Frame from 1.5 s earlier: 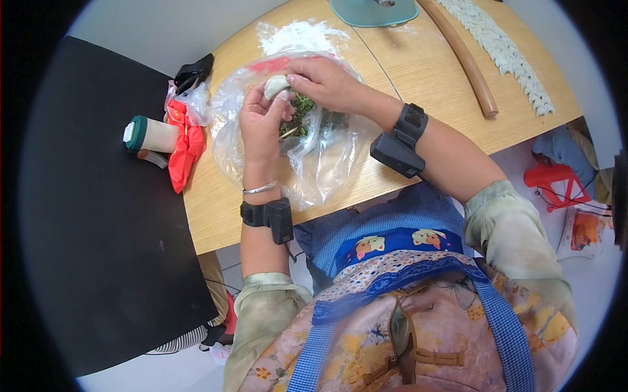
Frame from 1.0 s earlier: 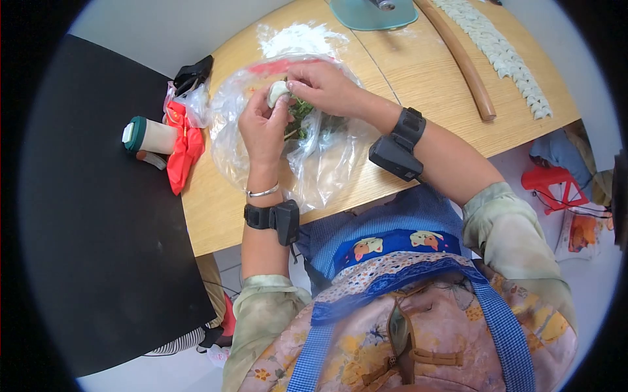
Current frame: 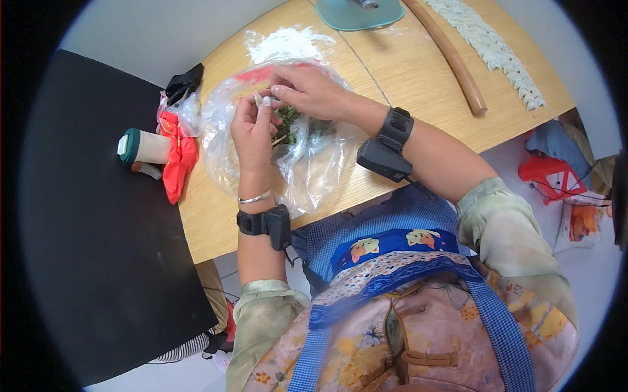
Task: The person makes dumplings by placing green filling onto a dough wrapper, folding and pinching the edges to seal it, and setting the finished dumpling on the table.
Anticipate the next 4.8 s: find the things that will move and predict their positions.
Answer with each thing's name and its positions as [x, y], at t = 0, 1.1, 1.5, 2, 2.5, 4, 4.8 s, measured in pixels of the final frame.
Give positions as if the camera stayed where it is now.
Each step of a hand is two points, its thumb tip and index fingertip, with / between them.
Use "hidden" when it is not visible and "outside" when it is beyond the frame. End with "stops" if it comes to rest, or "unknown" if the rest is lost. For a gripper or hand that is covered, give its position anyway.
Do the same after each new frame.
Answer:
folded white dumpling: [262, 99] [269, 100] [275, 102] [323, 48] [508, 75] hidden hidden
left hand: [268, 101]/[270, 94] [261, 98]/[265, 91] [264, 100]/[262, 94] [255, 100]/[254, 90] [264, 100]/[264, 90] [248, 100]/[263, 89] [215, 107]/[233, 89]
right hand: [272, 92]/[276, 88] [271, 98]/[271, 93] [274, 112]/[270, 95] [339, 57]/[338, 40] [508, 75]/[510, 68] [507, 60]/[507, 51] [297, 91]/[284, 87]

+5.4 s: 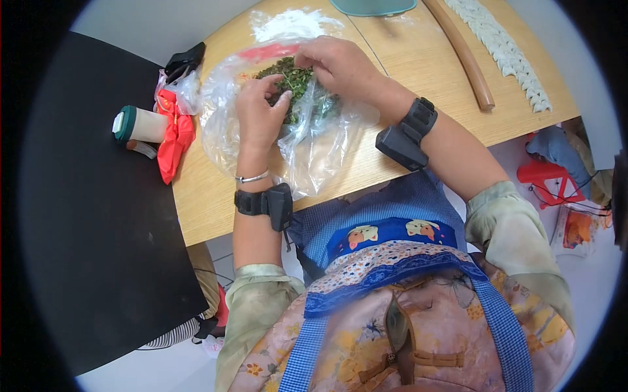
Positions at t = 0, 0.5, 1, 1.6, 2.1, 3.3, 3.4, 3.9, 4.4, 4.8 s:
left hand: [286, 92]/[280, 77] [286, 95]/[281, 88] [286, 94]/[282, 89] [284, 88]/[280, 78] [286, 88]/[283, 83] [260, 82]/[258, 83] [265, 84]/[262, 86] [277, 97]/[275, 92] [278, 88]/[275, 82] [283, 87]/[278, 78]
right hand: [316, 65]/[300, 60] [306, 74]/[298, 71] [296, 86]/[293, 81] [300, 81]/[298, 76] [292, 84]/[293, 78] [294, 78]/[295, 70] [295, 77]/[296, 69] [296, 75]/[295, 69] [293, 79]/[293, 73] [291, 83]/[291, 78]

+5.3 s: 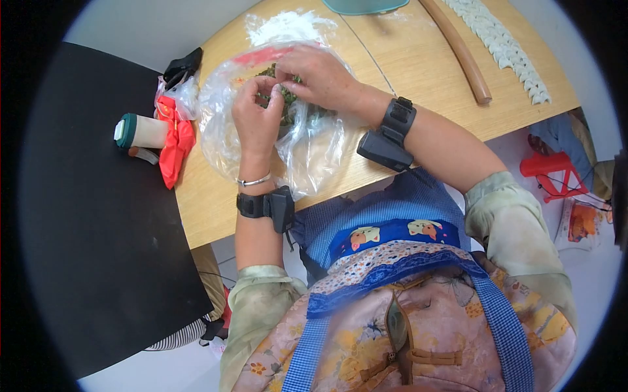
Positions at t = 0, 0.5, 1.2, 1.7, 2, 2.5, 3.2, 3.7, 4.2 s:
left hand: [278, 89]/[274, 82] [273, 87]/[270, 83] [251, 88]/[250, 84] [283, 104]/[273, 85] [264, 96]/[255, 82] [256, 97]/[253, 81] [259, 87]/[260, 79] [275, 87]/[272, 81] [276, 87]/[272, 82]
right hand: [286, 83]/[285, 77] [275, 85]/[274, 78] [285, 80]/[286, 73] [299, 97]/[292, 83] [296, 87]/[288, 79] [299, 96]/[293, 94] [284, 78]/[284, 75] [279, 83]/[276, 79] [280, 86]/[279, 80]

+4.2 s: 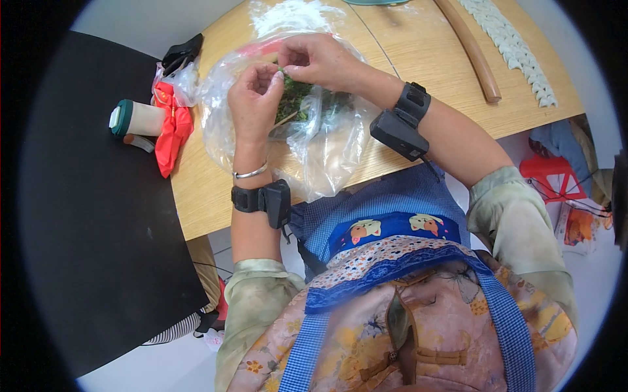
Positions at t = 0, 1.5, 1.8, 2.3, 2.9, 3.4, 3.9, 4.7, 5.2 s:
left hand: [281, 73]/[277, 68] [276, 72]/[273, 66] [282, 74]/[277, 70] [269, 75]/[267, 70] [248, 74]/[254, 69] [272, 87]/[272, 76] [260, 79]/[256, 74] [287, 95]/[278, 73] [249, 97]/[242, 87]
right hand: [285, 72]/[285, 66] [281, 73]/[281, 69] [280, 76]/[280, 71] [280, 74]/[278, 70] [296, 69]/[288, 62] [307, 83]/[298, 75] [301, 68]/[290, 57] [304, 92]/[291, 73] [294, 98]/[293, 92]

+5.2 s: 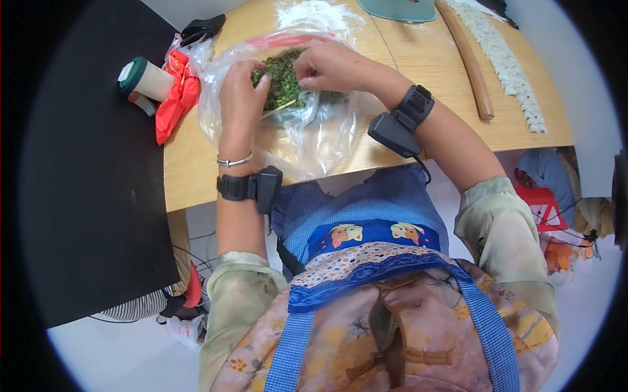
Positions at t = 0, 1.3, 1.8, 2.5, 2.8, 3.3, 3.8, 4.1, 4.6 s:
clear plastic bag of green filling: [286, 99] [281, 105] [283, 97] [286, 97] [280, 102] [283, 90] [266, 69] [249, 82] [230, 92]
thin wooden stick: [281, 108] [262, 45] [265, 47] [285, 73] [300, 91] [290, 72] [239, 22] [254, 98] [248, 105]
left hand: [265, 75]/[260, 65] [230, 65]/[224, 68] [254, 78]/[252, 82] [272, 112]/[270, 93] [309, 166]/[300, 129] [253, 91]/[248, 78] [232, 76]/[228, 58] [202, 87]/[203, 73] [166, 114]/[165, 113]
right hand: [308, 84]/[307, 79] [284, 63]/[284, 55] [269, 54]/[266, 52] [326, 70]/[309, 63] [340, 99]/[313, 75] [332, 94]/[315, 68] [280, 34]/[273, 24] [298, 100]/[293, 88] [285, 81]/[268, 73]

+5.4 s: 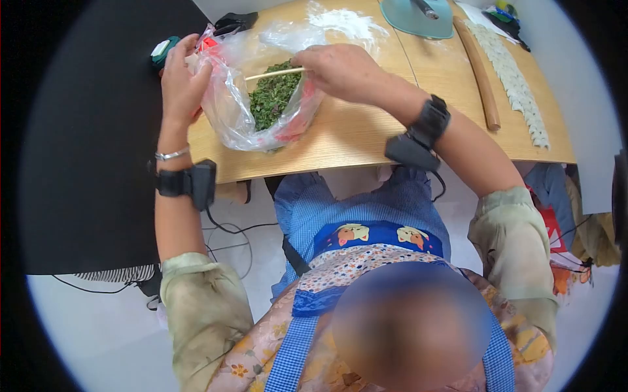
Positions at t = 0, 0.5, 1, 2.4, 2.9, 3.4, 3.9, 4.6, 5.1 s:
clear plastic bag of green filling: [266, 92] [290, 88] [279, 91] [321, 81] stops
thin wooden stick: [276, 73] [323, 84] hidden [366, 62] stops
round dough wrapper: [393, 107] [393, 107] [393, 107] [393, 107] [398, 105] [407, 100] [319, 67] [268, 92] [279, 84]
left hand: [209, 61]/[201, 39] [282, 149]/[287, 132] [342, 150]/[337, 125] [325, 96]/[318, 79] [370, 134]/[374, 111] [368, 109]/[361, 85] [319, 65]/[314, 56] [259, 91]/[268, 83] [263, 79]/[276, 71]
right hand: [309, 79]/[302, 69] [338, 92]/[343, 87] [295, 61]/[293, 62] [370, 50]/[368, 44] [402, 102]/[406, 98] [407, 106]/[398, 90] [328, 57]/[318, 49] [318, 98]/[311, 83] [308, 78]/[309, 75]

